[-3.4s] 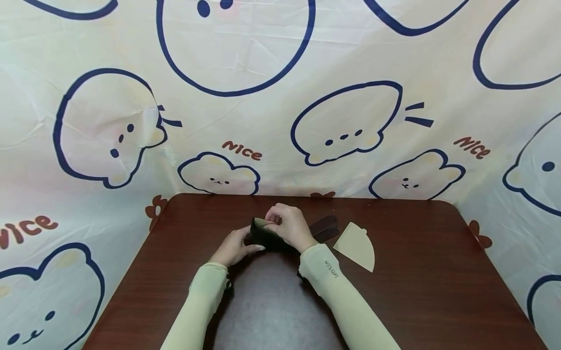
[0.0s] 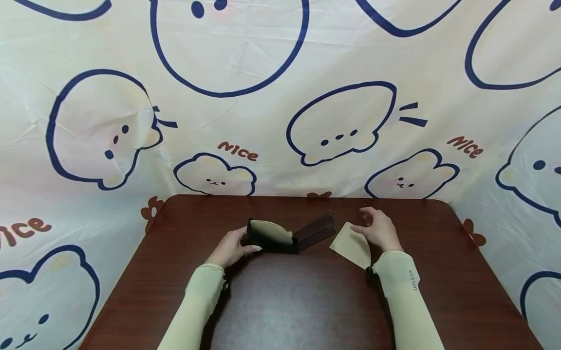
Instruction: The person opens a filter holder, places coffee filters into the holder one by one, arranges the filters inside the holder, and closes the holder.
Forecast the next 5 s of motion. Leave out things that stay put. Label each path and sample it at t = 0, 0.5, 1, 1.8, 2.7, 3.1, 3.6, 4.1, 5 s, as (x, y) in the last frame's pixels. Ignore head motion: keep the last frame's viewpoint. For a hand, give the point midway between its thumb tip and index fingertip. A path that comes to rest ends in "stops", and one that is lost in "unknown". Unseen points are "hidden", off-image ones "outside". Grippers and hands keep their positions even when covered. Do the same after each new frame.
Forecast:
beige paper coffee filter: (352, 245) (351, 244) (352, 244) (356, 233) (352, 212) (354, 207) (342, 203) (306, 202) (287, 205)
right hand: (351, 217) (347, 231) (347, 231) (352, 219) (350, 204) (349, 197) (338, 194) (308, 193) (291, 198)

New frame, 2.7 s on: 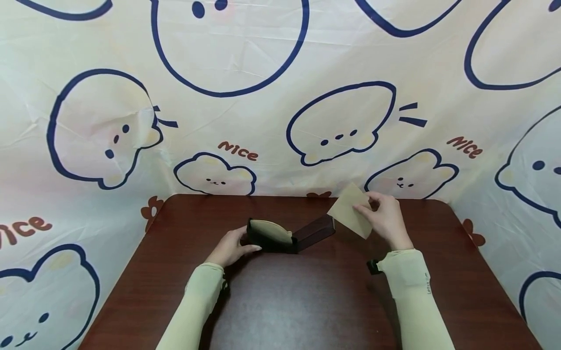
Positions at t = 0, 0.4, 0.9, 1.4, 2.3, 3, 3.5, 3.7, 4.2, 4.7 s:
beige paper coffee filter: (351, 210) (351, 204) (339, 200) (305, 200) (287, 204) (281, 204) (285, 204) (286, 204) (288, 205) (280, 193)
right hand: (350, 204) (349, 197) (337, 193) (308, 193) (291, 198) (286, 200) (294, 183) (295, 187) (294, 192) (296, 192)

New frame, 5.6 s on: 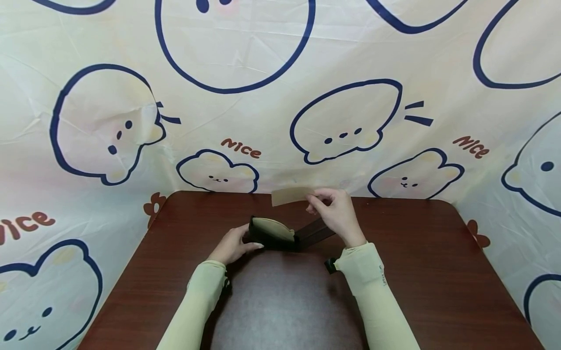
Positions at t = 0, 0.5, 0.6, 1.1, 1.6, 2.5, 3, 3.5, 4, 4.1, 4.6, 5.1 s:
beige paper coffee filter: (291, 195) (288, 192) (288, 192) (293, 187) (293, 190) (283, 197) (277, 206) (273, 215) (272, 218) (272, 219) (269, 222) (267, 225)
right hand: (300, 198) (300, 201) (301, 201) (301, 192) (299, 197) (293, 205) (283, 207) (278, 215) (275, 217) (275, 218) (272, 222) (272, 225)

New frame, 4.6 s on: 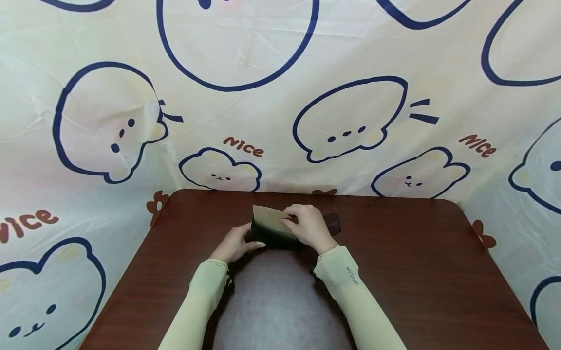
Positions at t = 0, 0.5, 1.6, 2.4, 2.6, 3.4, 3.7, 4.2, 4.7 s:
right hand: (275, 221) (274, 224) (272, 231) (270, 231) (270, 230) (270, 226) (278, 218) (307, 209) (316, 221)

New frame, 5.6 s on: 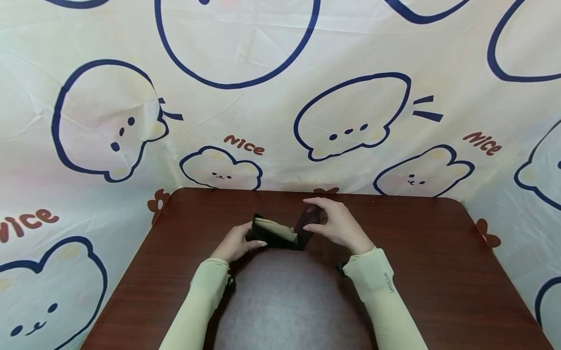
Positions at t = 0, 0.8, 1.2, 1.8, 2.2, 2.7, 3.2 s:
dark filter holder with hinged lid: (279, 238) (278, 238) (277, 238) (277, 237) (275, 237) (269, 231) (267, 227)
right hand: (299, 215) (284, 214) (278, 215) (273, 215) (267, 217) (260, 219) (256, 220)

